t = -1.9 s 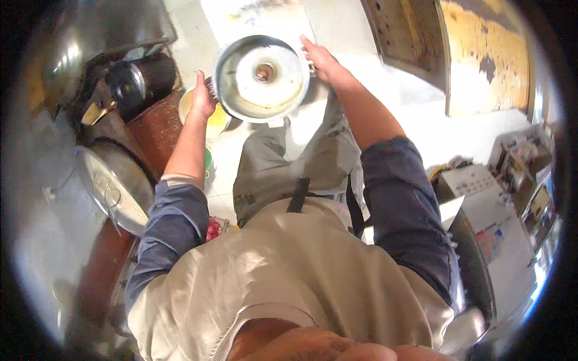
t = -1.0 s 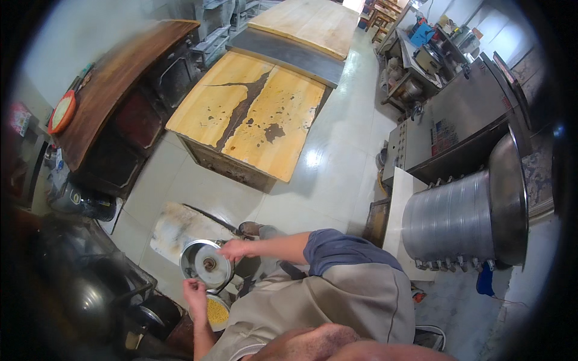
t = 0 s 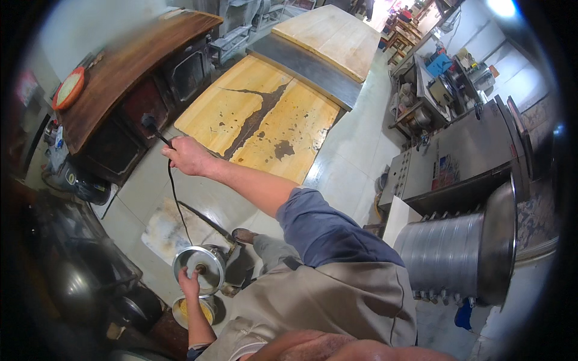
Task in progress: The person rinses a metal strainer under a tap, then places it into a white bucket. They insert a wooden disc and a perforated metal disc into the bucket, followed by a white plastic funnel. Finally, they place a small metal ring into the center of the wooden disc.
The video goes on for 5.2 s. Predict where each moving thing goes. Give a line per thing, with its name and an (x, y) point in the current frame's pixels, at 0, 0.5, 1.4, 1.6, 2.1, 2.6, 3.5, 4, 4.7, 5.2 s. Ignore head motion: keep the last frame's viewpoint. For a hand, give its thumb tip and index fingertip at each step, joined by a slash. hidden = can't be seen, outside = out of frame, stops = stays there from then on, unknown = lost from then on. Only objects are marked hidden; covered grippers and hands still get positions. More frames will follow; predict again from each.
black power cord with plug: (172, 185) (209, 203) (209, 214) (190, 209) (124, 252) (147, 274) (165, 276) stops
left hand: (195, 272)/(186, 267) (174, 239)/(171, 243) (162, 261)/(161, 264) (161, 287)/(160, 288) (264, 352)/(263, 351) (277, 352)/(279, 349) (208, 315)/(213, 312) (184, 284)/(192, 279) (184, 284)/(191, 277) (180, 290)/(190, 289)
right hand: (165, 150)/(172, 155) (223, 176)/(228, 180) (202, 195)/(203, 195) (168, 194)/(169, 193) (73, 235)/(72, 238) (108, 280)/(112, 281) (198, 230)/(211, 230) (210, 247)/(211, 254) (206, 247)/(206, 253) (212, 246)/(212, 249)

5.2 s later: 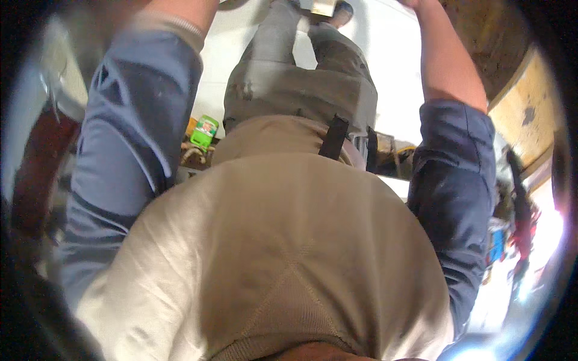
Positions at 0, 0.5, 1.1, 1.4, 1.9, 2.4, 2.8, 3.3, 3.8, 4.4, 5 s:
round perforated metal strainer basket: hidden hidden (322, 136) (322, 136) (322, 136) (322, 136) (322, 136) (322, 136) (322, 136) (325, 129) (311, 154)
blue tap handle: hidden hidden hidden (226, 252) (226, 238) (226, 227) (226, 227) (226, 227) (224, 233) stops
left hand: outside (247, 4)/(244, 11) (304, 88)/(295, 79) (287, 175)/(284, 158) (238, 214)/(237, 208) (225, 201)/(225, 196) (232, 200)/(229, 198) (231, 195)/(228, 195) (228, 212)/(233, 213) (314, 124)/(314, 119) (304, 144)/(305, 142)
right hand: outside (385, 98)/(380, 96) (275, 160)/(268, 155) (236, 202)/(234, 195) (223, 236)/(228, 236) (221, 221)/(225, 218) (233, 199)/(237, 195) (226, 190)/(226, 187) (222, 234)/(222, 230) (223, 241)/(224, 236) (219, 234)/(221, 231)

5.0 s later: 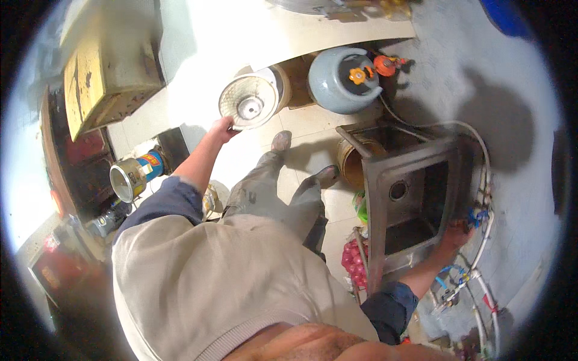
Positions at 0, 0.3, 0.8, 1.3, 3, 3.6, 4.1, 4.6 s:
round perforated metal strainer basket: (248, 102) (313, 160) (406, 193) (407, 200) (404, 196) (408, 200) stops
left hand: (233, 119)/(235, 118) (275, 169)/(279, 158) (392, 193)/(393, 185) (396, 191)/(394, 186) (435, 195)/(436, 187) (431, 193)/(433, 185) (431, 206)/(431, 196) (430, 197)/(434, 188)
right hand: (473, 227)/(467, 220) (473, 228)/(469, 220) (473, 216)/(466, 211) (407, 214)/(402, 212) (393, 211)/(393, 206) (398, 215)/(398, 209) (404, 214)/(398, 211) (411, 212)/(403, 210)

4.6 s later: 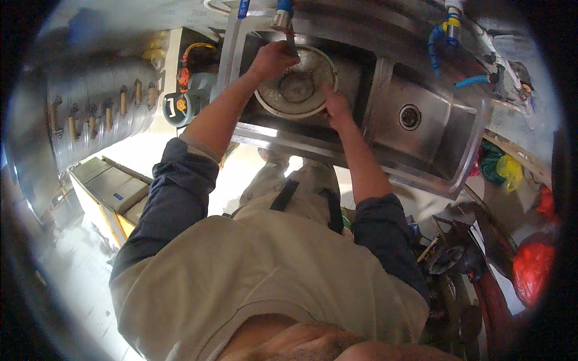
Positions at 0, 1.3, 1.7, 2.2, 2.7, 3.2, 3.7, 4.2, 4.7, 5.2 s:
round perforated metal strainer basket: (296, 82) (294, 78) (299, 76) (291, 76) (290, 79) (288, 75) (288, 72) (315, 73) (311, 86) (316, 86)
left hand: (294, 59)/(290, 49) (297, 56)/(295, 44) (290, 53)/(284, 42) (310, 66)/(306, 66) (308, 68)/(303, 64) (309, 61)/(299, 54) (308, 56)/(301, 48) (284, 80)/(281, 69) (290, 69)/(290, 59) (293, 65)/(285, 57)
right hand: (324, 84)/(319, 93) (324, 82)/(320, 90) (324, 79)/(325, 89) (328, 70)/(318, 80) (329, 70)/(318, 80) (327, 67)/(318, 78) (322, 69)/(318, 78) (324, 97)/(329, 90) (334, 100)/(335, 91) (329, 102)/(335, 97)

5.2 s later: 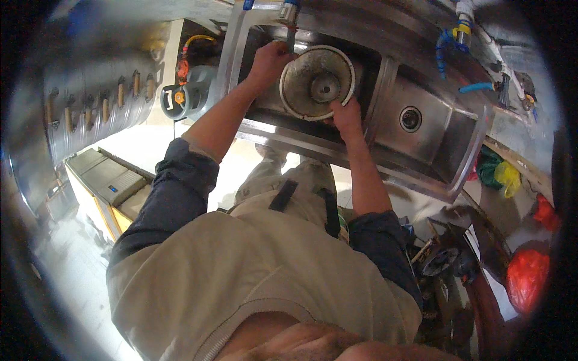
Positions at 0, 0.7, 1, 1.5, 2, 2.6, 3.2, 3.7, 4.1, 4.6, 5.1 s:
round perforated metal strainer basket: (318, 83) (317, 81) (320, 73) (321, 72) (330, 64) (329, 51) (295, 69) (302, 71) (314, 70) (308, 70) (300, 77)
left hand: (296, 61)/(288, 53) (299, 53)/(289, 45) (296, 59)/(285, 51) (293, 57)/(282, 48) (295, 58)/(285, 48) (310, 64)/(305, 61) (309, 48)/(298, 37) (306, 50)/(297, 39) (295, 56)/(287, 44) (313, 63)/(310, 58) (312, 47)/(298, 35)
right hand: (331, 100)/(337, 95) (331, 99)/(335, 94) (336, 97)/(342, 85) (335, 95)/(341, 87) (342, 91)/(348, 83) (343, 77)/(344, 69) (320, 83)/(318, 80) (326, 88)/(325, 85) (337, 89)/(336, 86) (337, 79)/(333, 81) (331, 80)/(329, 83)

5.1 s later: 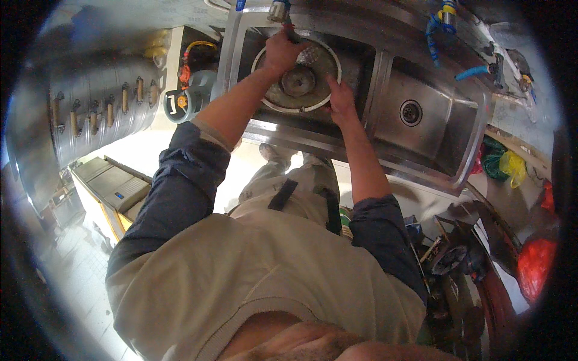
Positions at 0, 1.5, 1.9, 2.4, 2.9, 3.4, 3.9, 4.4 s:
round perforated metal strainer basket: (297, 75) (306, 73) (324, 54) (296, 55) (315, 72) (307, 47) (307, 87) (313, 82)
left hand: (307, 45)/(293, 34) (291, 45)/(282, 31) (292, 60)/(284, 52) (318, 52)/(311, 49) (284, 50)/(275, 41) (314, 56)/(309, 53) (299, 56)/(300, 56) (285, 62)/(285, 58)
right hand: (328, 76)/(327, 80) (341, 74)/(334, 77) (361, 61)/(353, 60) (333, 55)/(328, 60) (351, 74)/(346, 80) (342, 52)/(340, 57) (333, 89)/(332, 94) (336, 84)/(342, 90)

